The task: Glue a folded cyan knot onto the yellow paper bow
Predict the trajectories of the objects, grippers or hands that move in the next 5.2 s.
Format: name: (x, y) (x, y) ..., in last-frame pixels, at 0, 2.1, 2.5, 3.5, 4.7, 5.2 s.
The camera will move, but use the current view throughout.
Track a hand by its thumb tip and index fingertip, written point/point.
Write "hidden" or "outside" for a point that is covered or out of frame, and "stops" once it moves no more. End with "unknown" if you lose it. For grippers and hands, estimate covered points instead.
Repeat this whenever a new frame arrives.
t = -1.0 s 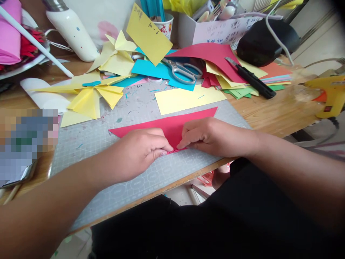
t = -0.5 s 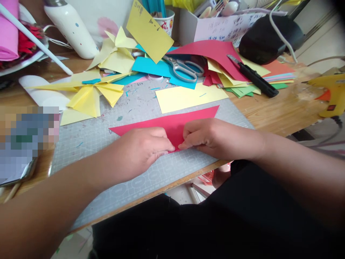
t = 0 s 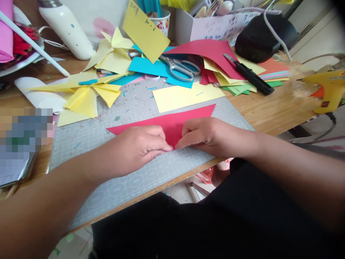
red pleated paper sheet: (170, 129) (168, 131) (169, 130) (173, 128) (144, 52) (163, 122)
left hand: (165, 150)/(173, 154) (150, 154)/(153, 159) (154, 153)/(163, 155) (154, 153)/(164, 153) (132, 122)/(140, 116) (158, 141)/(161, 149)
right hand: (188, 141)/(178, 153) (189, 146)/(182, 146) (186, 143)/(178, 150) (214, 144)/(196, 142) (155, 109)/(144, 94) (177, 146)/(174, 138)

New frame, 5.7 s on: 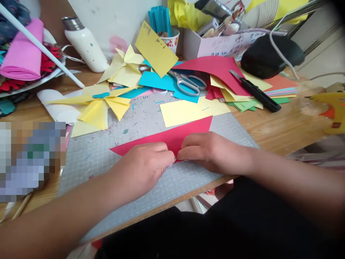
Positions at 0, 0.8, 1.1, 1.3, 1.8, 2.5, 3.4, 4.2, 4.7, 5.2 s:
red pleated paper sheet: (171, 141) (173, 141) (173, 141) (173, 141) (174, 141) (175, 141) (174, 145) (165, 89) (173, 140) (176, 143)
left hand: (168, 161)/(163, 173) (168, 162)/(166, 170) (165, 164)/(173, 168) (162, 165)/(173, 168) (166, 162)/(171, 168) (159, 164)/(174, 169) (157, 162)/(163, 158) (146, 143)/(144, 136) (164, 151)/(163, 161) (171, 162)/(174, 167)
right hand: (186, 156)/(179, 163) (186, 156)/(188, 169) (188, 156)/(193, 169) (191, 157)/(194, 168) (194, 153)/(194, 166) (202, 158)/(188, 159) (198, 157)/(192, 153) (155, 149)/(158, 134) (179, 164)/(183, 156) (187, 160)/(184, 161)

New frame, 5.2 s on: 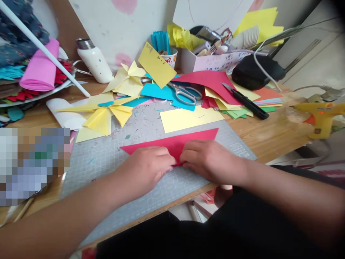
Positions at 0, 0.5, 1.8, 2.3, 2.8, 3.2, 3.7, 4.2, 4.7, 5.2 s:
red pleated paper sheet: (175, 147) (175, 146) (175, 147) (175, 148) (177, 148) (179, 147) (182, 147) (164, 141) (166, 116) (168, 144)
left hand: (170, 165)/(172, 170) (166, 159)/(174, 164) (167, 163)/(168, 170) (162, 166)/(172, 168) (166, 165)/(166, 170) (160, 166)/(173, 169) (158, 168)/(169, 167) (142, 159)/(138, 170) (145, 149)/(146, 146) (159, 150)/(158, 158)
right hand: (184, 163)/(183, 165) (189, 156)/(181, 165) (191, 164)/(183, 165) (192, 165)/(184, 167) (199, 162)/(187, 163) (209, 161)/(196, 162) (224, 150)/(214, 158) (183, 150)/(172, 147) (145, 158)/(164, 126) (179, 156)/(176, 150)

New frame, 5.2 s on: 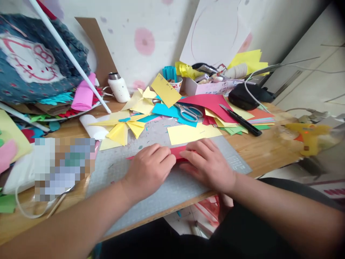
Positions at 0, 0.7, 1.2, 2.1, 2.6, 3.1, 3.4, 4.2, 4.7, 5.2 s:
red pleated paper sheet: (176, 153) (178, 157) (178, 157) (178, 158) (179, 158) (178, 157) (178, 157) (177, 159) (178, 158) (174, 161)
left hand: (170, 158)/(168, 165) (175, 168)/(178, 172) (173, 166)/(180, 167) (173, 168)/(180, 173) (171, 168)/(178, 170) (168, 169)/(179, 173) (167, 171)/(179, 174) (160, 170)/(176, 168) (157, 169)/(174, 169) (158, 170)/(173, 159)
right hand: (185, 164)/(183, 158) (187, 168)/(183, 170) (189, 164)/(184, 173) (191, 167)/(188, 176) (191, 165)/(186, 174) (191, 165)/(186, 174) (191, 165)/(186, 173) (192, 166)/(184, 170) (199, 165)/(189, 163) (192, 173)/(179, 163)

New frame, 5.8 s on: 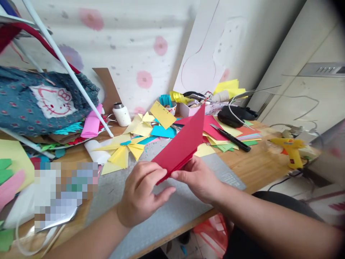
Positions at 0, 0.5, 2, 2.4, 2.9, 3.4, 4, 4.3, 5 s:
red pleated paper sheet: (177, 150) (168, 165) (175, 179) (176, 179) (175, 179) (175, 179) (174, 181) (177, 181) (168, 182)
left hand: (168, 183)/(168, 177) (161, 173)/(166, 176) (170, 191)/(175, 191) (171, 190)/(177, 194) (170, 190)/(174, 194) (167, 190)/(175, 190) (158, 192)/(170, 177) (156, 192)/(169, 177) (155, 193)/(166, 174)
right hand: (172, 177)/(171, 166) (178, 190)/(177, 188) (186, 186)/(181, 192) (186, 187)/(185, 196) (189, 184)/(185, 194) (188, 187)/(181, 191) (190, 187)/(179, 165) (197, 185)/(185, 163) (172, 185)/(179, 185)

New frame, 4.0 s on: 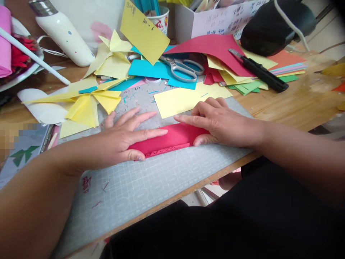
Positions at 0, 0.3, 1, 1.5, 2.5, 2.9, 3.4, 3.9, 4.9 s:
red pleated paper sheet: (169, 139) (173, 138) (159, 141) (162, 137) (169, 137) (167, 138) hidden (152, 85) (171, 138)
left hand: (146, 153)/(162, 133) (145, 154)/(160, 134) (142, 155)/(156, 130) (157, 154)/(163, 158) (159, 154)/(150, 150) (159, 150)/(150, 148) unknown
right hand: (193, 145)/(175, 117) (202, 142)/(184, 113) (165, 145)/(175, 143) (162, 147)/(172, 138) (177, 139)/(166, 117) (175, 155)/(166, 134) unknown

